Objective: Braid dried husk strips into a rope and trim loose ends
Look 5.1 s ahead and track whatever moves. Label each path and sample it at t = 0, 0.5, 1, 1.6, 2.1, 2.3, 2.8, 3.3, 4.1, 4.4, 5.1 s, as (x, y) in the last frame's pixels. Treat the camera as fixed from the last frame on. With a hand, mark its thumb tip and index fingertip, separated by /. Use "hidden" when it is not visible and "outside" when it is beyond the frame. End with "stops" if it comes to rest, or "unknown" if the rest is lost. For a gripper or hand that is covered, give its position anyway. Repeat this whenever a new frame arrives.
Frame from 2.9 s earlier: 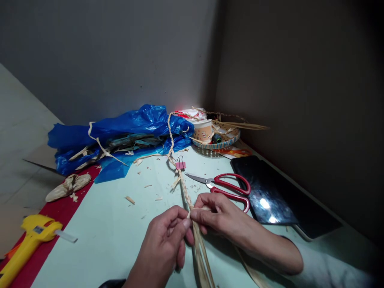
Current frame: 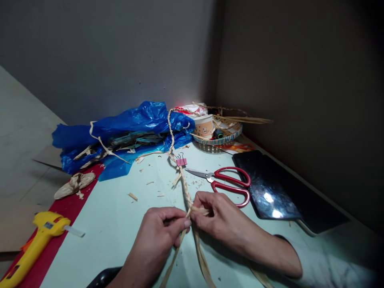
left hand: (191, 220)/(191, 228) (189, 219)/(184, 223) (189, 220)/(182, 229) (185, 224)/(193, 235) (183, 226)/(188, 222) (192, 214)/(193, 209) (193, 209)/(191, 229) (195, 211)/(199, 226) (197, 219)/(198, 219) (191, 220)/(192, 232) (185, 221)/(187, 215)
right hand: (195, 213)/(201, 220) (194, 214)/(201, 220) (189, 215)/(194, 222) (186, 218)/(191, 223) (190, 222)/(198, 221) (188, 219)/(195, 220) (206, 220)/(203, 228) (211, 236)/(196, 228) (194, 215)/(197, 219) (187, 222)/(190, 236) (190, 216)/(194, 228)

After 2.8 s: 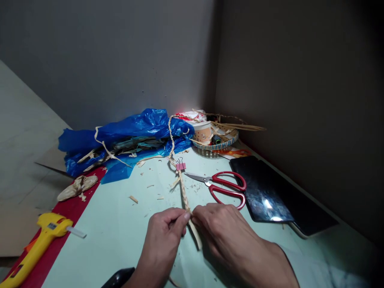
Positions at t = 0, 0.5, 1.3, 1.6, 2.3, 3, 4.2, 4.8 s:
left hand: (191, 211)/(189, 231) (193, 212)/(196, 227) (194, 219)/(195, 221) (189, 221)/(190, 233) (183, 222)/(185, 217) (186, 249)/(194, 229) (189, 221)/(189, 227) (191, 221)/(184, 238)
right hand: (204, 222)/(201, 230) (208, 238)/(194, 229) (191, 216)/(194, 220) (185, 223)/(188, 236) (188, 218)/(192, 230) (183, 222)/(188, 231) (191, 224)/(197, 239) (197, 241)/(194, 245)

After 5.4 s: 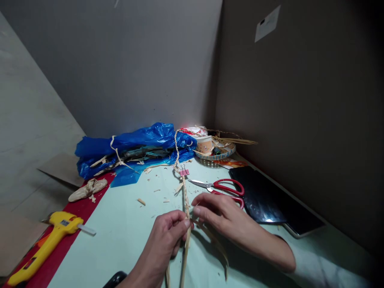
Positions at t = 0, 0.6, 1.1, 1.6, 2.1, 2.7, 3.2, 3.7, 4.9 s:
left hand: (192, 217)/(187, 230) (189, 225)/(186, 245) (188, 230)/(192, 247) (187, 233)/(195, 239) (186, 220)/(192, 223) (198, 220)/(200, 224) (194, 219)/(196, 228) (199, 226)/(199, 238) (194, 223)/(187, 239)
right hand: (193, 212)/(194, 222) (193, 223)/(198, 232) (195, 226)/(197, 241) (193, 224)/(199, 240) (187, 225)/(190, 231) (195, 220)/(196, 237) (193, 219)/(199, 236) (194, 224)/(192, 238) (196, 245)/(193, 248)

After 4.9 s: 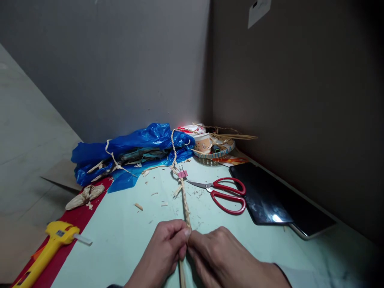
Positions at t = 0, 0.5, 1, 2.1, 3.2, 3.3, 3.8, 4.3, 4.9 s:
left hand: (193, 228)/(185, 246) (197, 228)/(192, 244) (192, 231)/(181, 257) (192, 252)/(198, 271) (193, 237)/(198, 254) (191, 234)/(193, 257) (191, 234)/(187, 255) (197, 234)/(195, 256) (197, 239)/(202, 239)
right hand: (195, 252)/(192, 256) (189, 223)/(190, 229) (193, 229)/(196, 244) (193, 231)/(209, 249) (193, 231)/(197, 256) (194, 233)/(199, 255) (206, 245)/(206, 257) (203, 260)/(195, 263) (184, 236)/(186, 239)

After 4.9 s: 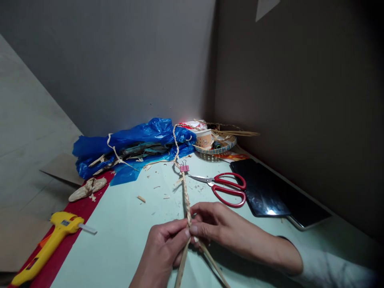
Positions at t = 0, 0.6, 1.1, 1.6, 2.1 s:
left hand: (200, 228)/(204, 228) (199, 227)/(194, 224) (197, 229)/(191, 228) unknown
right hand: (188, 224)/(189, 228) (196, 228)/(191, 237) (197, 227)/(200, 235) (199, 229)/(201, 241) (192, 231)/(198, 236)

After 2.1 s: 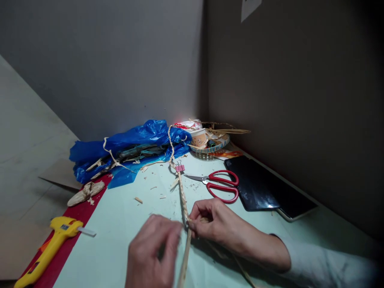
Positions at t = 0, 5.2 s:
braided husk rope: (182, 197) (150, 163)
left hand: (180, 226)/(189, 233) (141, 181)/(137, 188)
right hand: (186, 228)/(192, 232) (175, 169)/(174, 167)

